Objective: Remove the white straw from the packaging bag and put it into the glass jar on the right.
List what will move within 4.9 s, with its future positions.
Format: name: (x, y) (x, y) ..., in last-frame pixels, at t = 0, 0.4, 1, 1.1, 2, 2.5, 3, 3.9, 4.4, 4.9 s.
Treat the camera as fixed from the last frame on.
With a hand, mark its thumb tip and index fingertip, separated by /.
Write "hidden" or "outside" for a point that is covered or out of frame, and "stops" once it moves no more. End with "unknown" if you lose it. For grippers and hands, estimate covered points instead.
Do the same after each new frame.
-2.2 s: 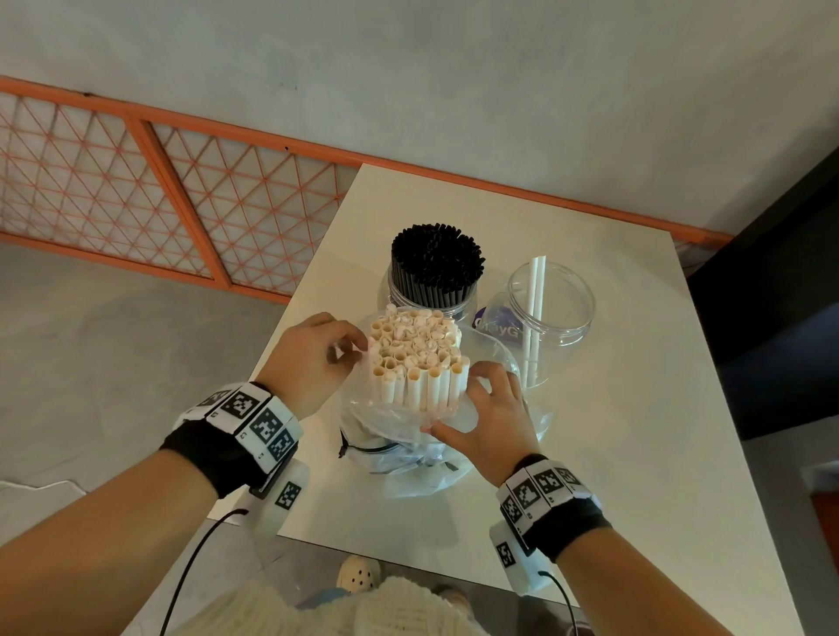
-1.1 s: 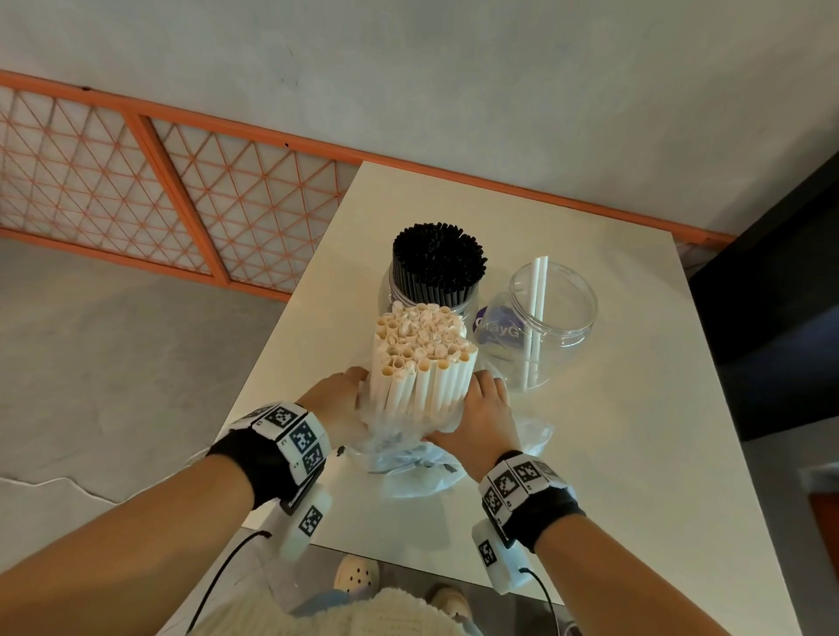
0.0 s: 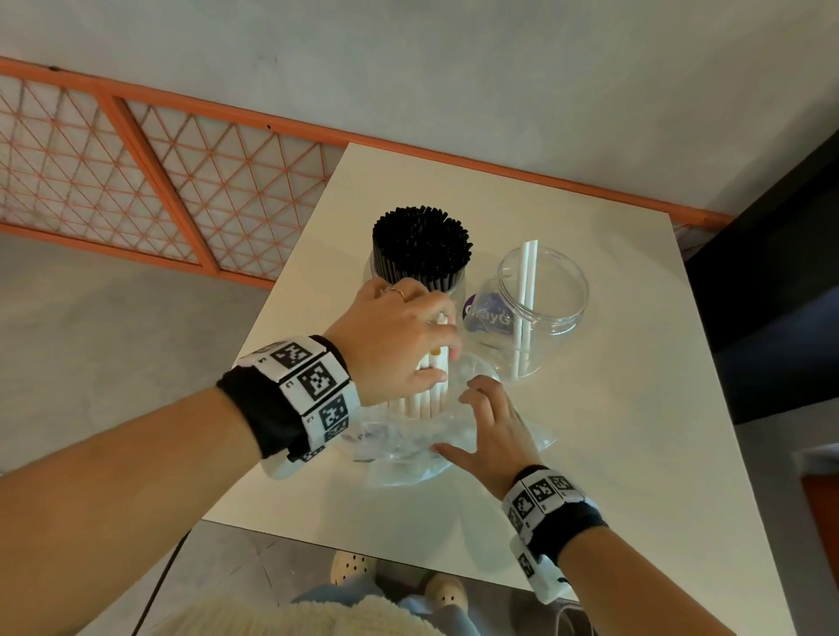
clear plastic bag: (422, 442) (438, 438) (437, 441) (436, 440) (431, 441) (431, 446) (432, 447) (499, 431) stops
large bundle of white straws: (417, 378) (414, 376) (418, 379) (417, 378) (420, 383) (422, 386) (428, 388) (425, 397) (408, 389) (404, 390)
left hand: (448, 374)/(448, 361) (442, 374)/(448, 355) (446, 378)/(452, 357) (446, 378)/(452, 357) (447, 376)/(453, 355) (447, 377)/(452, 355) (457, 381)/(462, 358) (461, 380)/(470, 314) (447, 361)/(447, 329) (450, 347)/(443, 339)
right hand: (432, 450)/(459, 400) (548, 466)/(510, 443) (477, 414)/(462, 407) (467, 412)/(462, 401) (483, 466)/(476, 417) (464, 456)/(465, 404) (474, 440)/(474, 427) (428, 402)/(457, 332) (423, 383)/(443, 346) (440, 358)/(449, 337)

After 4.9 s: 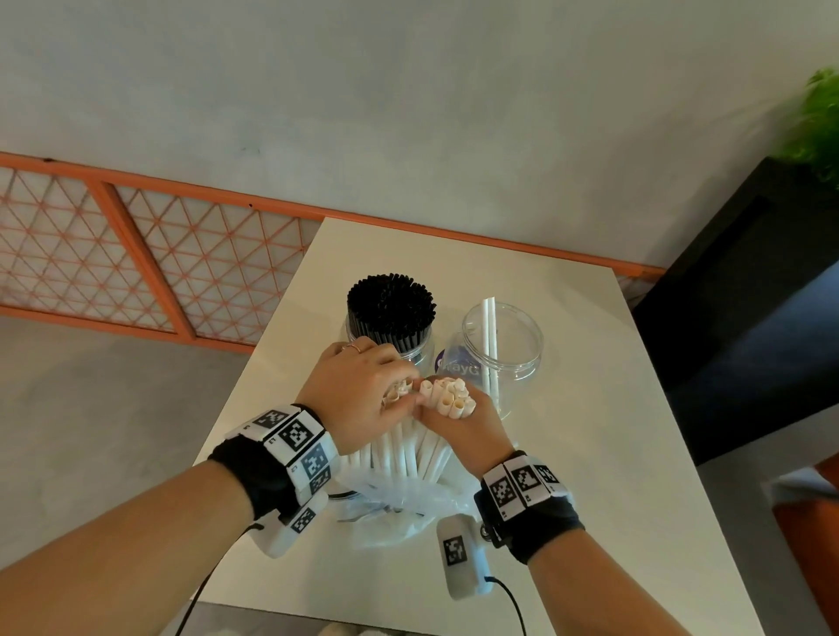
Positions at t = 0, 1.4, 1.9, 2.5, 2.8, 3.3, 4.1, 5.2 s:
handful of white straws: (439, 426) (522, 349) (510, 351) (520, 345) (518, 345) (595, 354) stops
handful of white straws: hidden hidden hidden hidden hidden hidden (430, 417) (459, 432)
left hand: (420, 397)/(414, 390) (417, 392)/(413, 385) (418, 393)/(414, 386) (420, 391)/(415, 385) (419, 392)/(415, 385) (425, 390)/(419, 380) (402, 396)/(396, 374) (416, 384)/(407, 377)
right hand: (412, 409)/(419, 389) (491, 303)/(505, 287) (491, 297)/(483, 285) (520, 283)/(517, 274) (525, 283)/(518, 271) (456, 364)/(458, 311) (398, 408)/(407, 389) (435, 397)/(449, 377)

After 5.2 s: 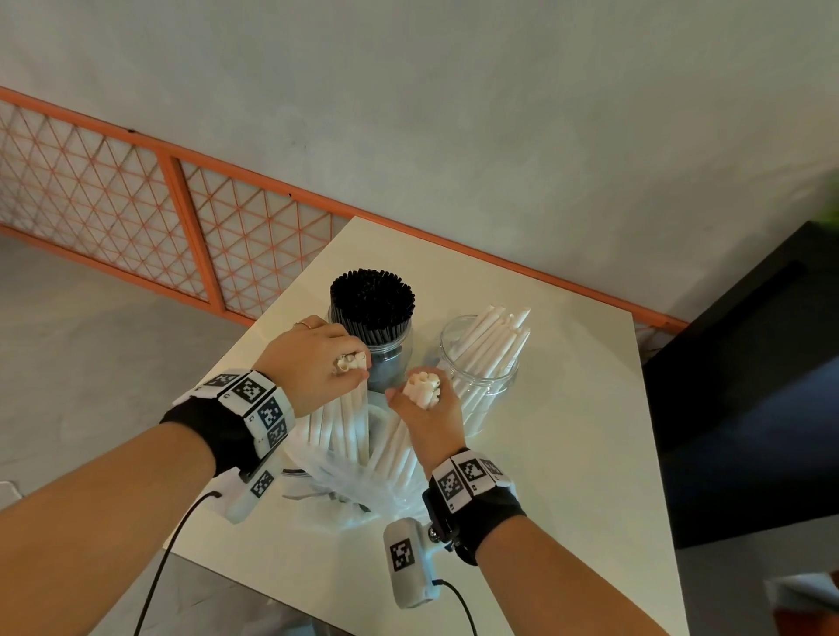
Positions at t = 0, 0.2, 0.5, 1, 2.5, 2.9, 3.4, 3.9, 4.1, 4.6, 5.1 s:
handful of white straws: (405, 430) (420, 411) (547, 293) (465, 351) (465, 353) (467, 348) hidden hidden hidden hidden hidden
right hand: (388, 392)/(408, 375) (425, 352)/(429, 353) (570, 236)/(579, 240) (456, 298)/(489, 288) (470, 304)/(489, 275) (480, 291)/(485, 286) (477, 299)/(486, 279) (497, 341)/(509, 322) (492, 345)/(503, 322) (486, 354)/(489, 332) (491, 319)/(488, 306)

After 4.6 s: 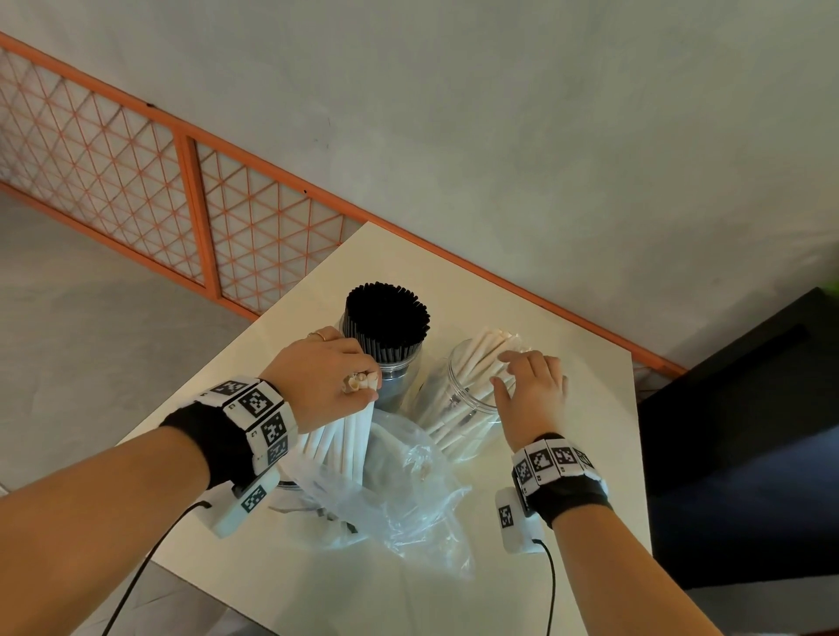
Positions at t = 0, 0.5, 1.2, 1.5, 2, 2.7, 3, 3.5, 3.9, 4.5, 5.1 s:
large bundle of white straws: (337, 437) (336, 437) (338, 439) (339, 445) (319, 438) (318, 438) (318, 437) (322, 440) stops
handful of white straws: hidden hidden hidden hidden (366, 425) (376, 437) (377, 437) (389, 439) (400, 446) (547, 349) (466, 389)
left hand: (373, 390)/(377, 385) (370, 390)/(374, 385) (378, 399)/(376, 389) (375, 424)/(378, 374) (358, 406)/(360, 362) (363, 397)/(359, 399) (361, 396)/(357, 397) (359, 397)/(359, 400) (365, 392)/(361, 394) (362, 389)/(363, 398) (362, 386)/(365, 393)
right hand: (496, 384)/(502, 363) (505, 349)/(503, 336) (381, 410)/(398, 358) (341, 428)/(356, 395) (340, 417)/(356, 386) (357, 404)/(398, 360) (365, 403)/(410, 344) (383, 399)/(395, 382) (388, 409)/(406, 393) (566, 302)/(604, 290) (487, 339)/(486, 311)

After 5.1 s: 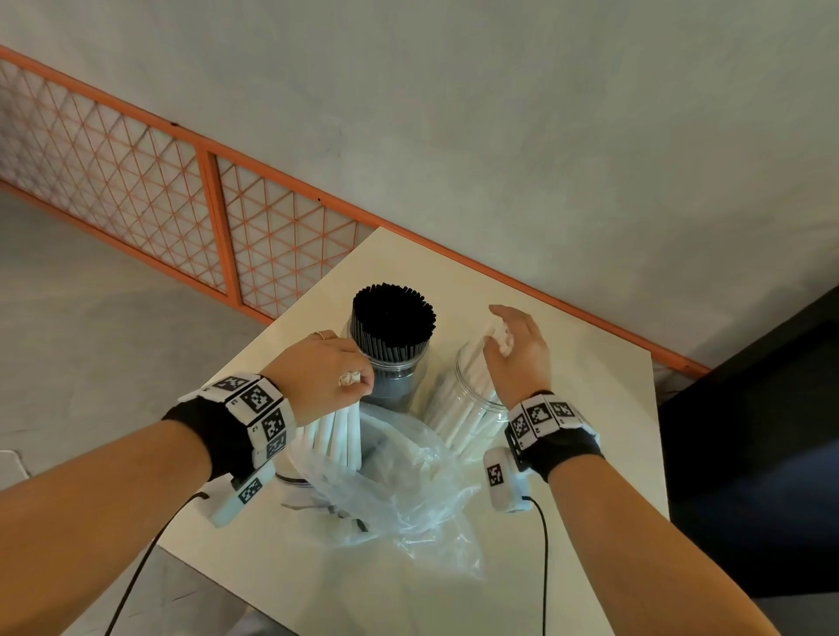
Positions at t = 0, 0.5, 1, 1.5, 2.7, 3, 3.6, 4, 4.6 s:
clear plastic bag: (391, 488) (391, 488) (391, 488) (391, 488) (391, 488) (368, 488) (364, 503) (392, 485) (392, 485)
handful of white straws: hidden hidden hidden hidden hidden hidden hidden (369, 427) (390, 421)
left hand: (367, 383)/(370, 390) (370, 380)/(372, 386) (368, 379)/(372, 385) (366, 381)/(370, 387) (364, 384)/(368, 389) (373, 393)/(360, 390) (355, 403)/(368, 366) (375, 419)/(373, 364) (366, 394)/(368, 385)
right hand: (493, 337)/(491, 309) (472, 336)/(478, 331) (499, 325)/(514, 308) (467, 344)/(494, 317) (470, 331)/(476, 311) (390, 477)/(384, 475) (375, 480)/(392, 428) (331, 430)/(350, 390) (368, 405)/(374, 400)

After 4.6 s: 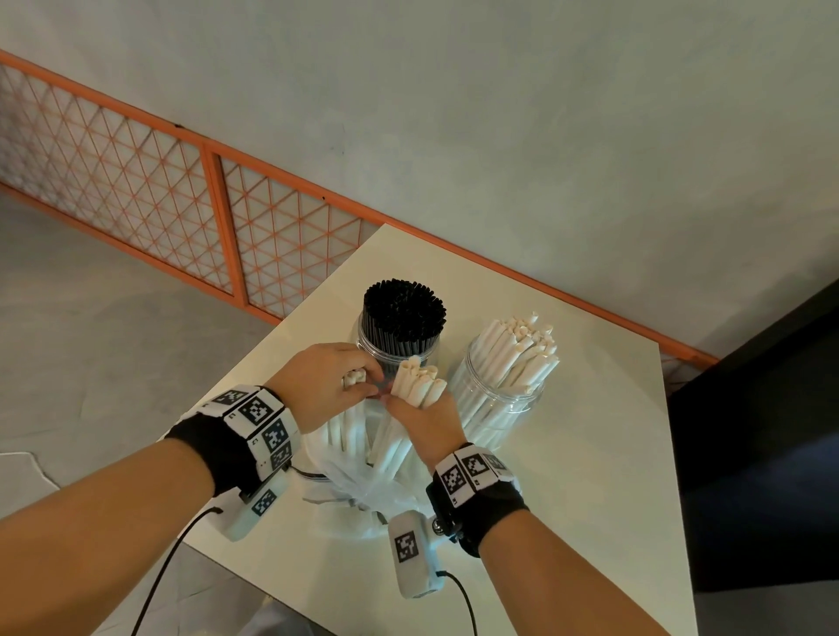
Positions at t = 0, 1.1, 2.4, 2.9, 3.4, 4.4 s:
handful of white straws: (404, 414) (498, 381) (496, 380) hidden hidden hidden
left hand: (380, 388)/(382, 379) (375, 379)/(378, 379) (371, 377)/(377, 378) (375, 377)/(380, 376) stops
right hand: (382, 399)/(387, 394) (511, 394)/(546, 361) (529, 350)/(531, 337) (478, 351)/(493, 312) (469, 337)/(503, 302) (488, 328)/(501, 302)

